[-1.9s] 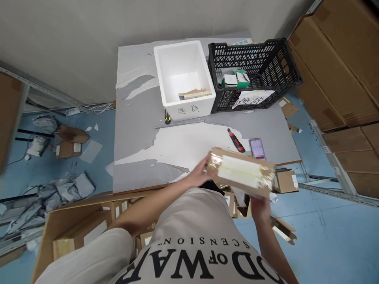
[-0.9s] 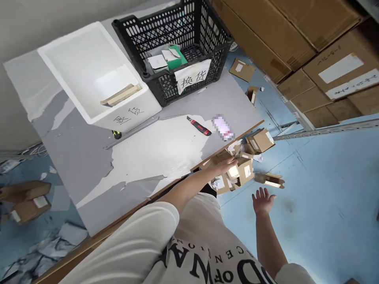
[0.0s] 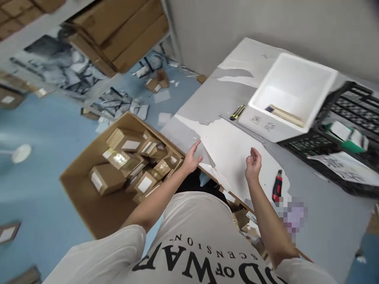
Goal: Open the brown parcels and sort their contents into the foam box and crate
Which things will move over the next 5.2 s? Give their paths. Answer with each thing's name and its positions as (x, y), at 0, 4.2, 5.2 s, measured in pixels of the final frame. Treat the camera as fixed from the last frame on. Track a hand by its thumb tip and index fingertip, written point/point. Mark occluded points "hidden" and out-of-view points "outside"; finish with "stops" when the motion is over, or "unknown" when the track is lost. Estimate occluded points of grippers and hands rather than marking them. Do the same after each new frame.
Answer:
left hand: (202, 157)/(200, 141) (232, 178)/(232, 155) (219, 152)/(223, 159)
right hand: (248, 158)/(252, 149) (262, 186)/(259, 173) (246, 186)/(260, 174)

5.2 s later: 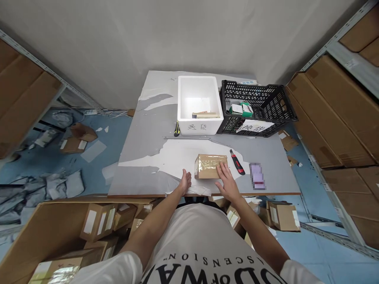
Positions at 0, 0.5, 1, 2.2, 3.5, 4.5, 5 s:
taped brown parcel with white labels: (211, 166) (212, 167) (202, 167) (205, 171) (202, 169) (203, 169) (203, 166)
left hand: (182, 170)/(191, 171) (184, 166)/(196, 169) (176, 175)/(181, 169) (189, 183)/(190, 178) (183, 174)/(184, 171) (187, 170)/(186, 173) (187, 165)/(186, 170)

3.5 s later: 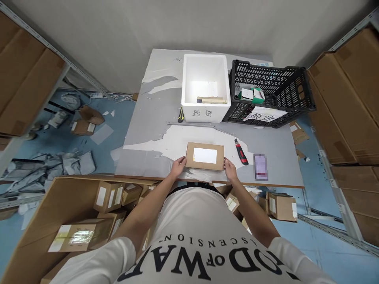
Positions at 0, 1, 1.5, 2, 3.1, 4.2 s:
left hand: (186, 160)/(186, 157) (189, 156)/(188, 159) (190, 151)/(188, 156) unknown
right hand: (225, 161)/(223, 158) (224, 156)/(222, 159) (222, 153)/(222, 157) (222, 168)/(221, 160) (221, 156)/(222, 165) (221, 167)/(221, 158)

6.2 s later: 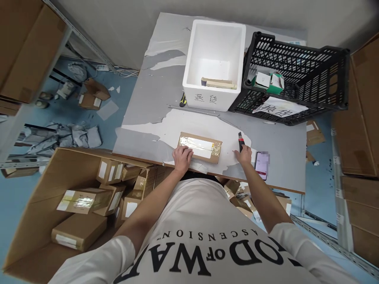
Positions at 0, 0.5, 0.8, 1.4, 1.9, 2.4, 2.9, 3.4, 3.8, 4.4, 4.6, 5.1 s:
taped brown parcel with white labels: (200, 148) (200, 148) (198, 148) (198, 146) (199, 146) (199, 146) (200, 146) (200, 146) (200, 148) (209, 142) stops
red and black utility knife: (242, 144) (219, 142) (197, 140) (195, 144) (197, 143) (211, 147) (234, 153) (244, 150) (228, 156) (239, 150) (239, 157) (239, 156)
left hand: (192, 153)/(191, 150) (195, 157)/(195, 150) (195, 157)/(195, 150) (196, 156)/(196, 150) (196, 156)/(196, 150) (197, 157)/(195, 150) (196, 157)/(195, 150) (196, 157)/(195, 151) (184, 150)/(177, 142) (194, 145)/(192, 135) (204, 151)/(201, 135) (209, 153)/(203, 135)

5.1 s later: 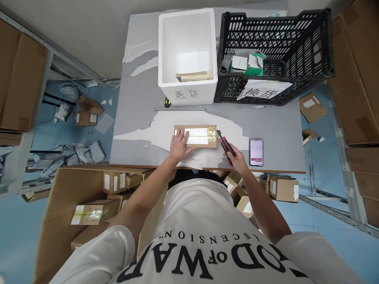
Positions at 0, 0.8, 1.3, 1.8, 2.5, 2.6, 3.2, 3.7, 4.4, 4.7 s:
red and black utility knife: (226, 147) (228, 152) (227, 157) (231, 148) (224, 133) (224, 127) (207, 113) (210, 114) (211, 159) (211, 156)
left hand: (196, 148)/(189, 132) (197, 150)/(189, 133) (196, 149)/(188, 132) (184, 138)/(180, 127) (173, 137)/(174, 133) (173, 140)/(174, 136) (182, 155)/(182, 152) (184, 155)/(184, 151) (190, 117)/(191, 111) (186, 120)/(187, 115)
right hand: (227, 152)/(227, 143) (230, 158)/(228, 149) (229, 163)/(226, 154) (233, 153)/(231, 150) (225, 136)/(224, 134) (224, 130)/(223, 128) (207, 113)/(209, 113) (210, 116)/(212, 116) (212, 161)/(213, 157) (211, 159)/(212, 156)

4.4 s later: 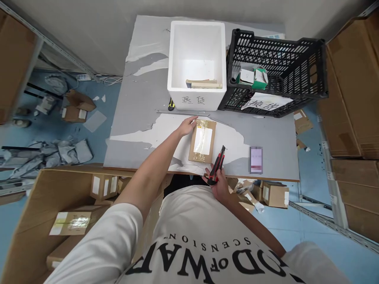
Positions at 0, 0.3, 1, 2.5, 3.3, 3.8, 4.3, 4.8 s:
taped brown parcel with white labels: (203, 141) (200, 142) (195, 142) (194, 145) stops
red and black utility knife: (217, 166) (217, 163) (223, 135) (223, 159) (224, 167) (222, 174) (229, 155) (224, 151)
left hand: (197, 123)/(198, 117) (193, 126)/(193, 121) (175, 147)/(174, 144) (190, 159)/(187, 137) (190, 160)/(186, 137) (189, 160)/(186, 137) (188, 155)/(187, 137) (189, 161)/(193, 152)
right hand: (218, 168)/(218, 164) (218, 166)/(218, 163) (223, 139)/(223, 137) (223, 164)/(226, 155) (226, 174)/(226, 164) (220, 183)/(223, 172) (229, 164)/(233, 156) (221, 160)/(226, 152)

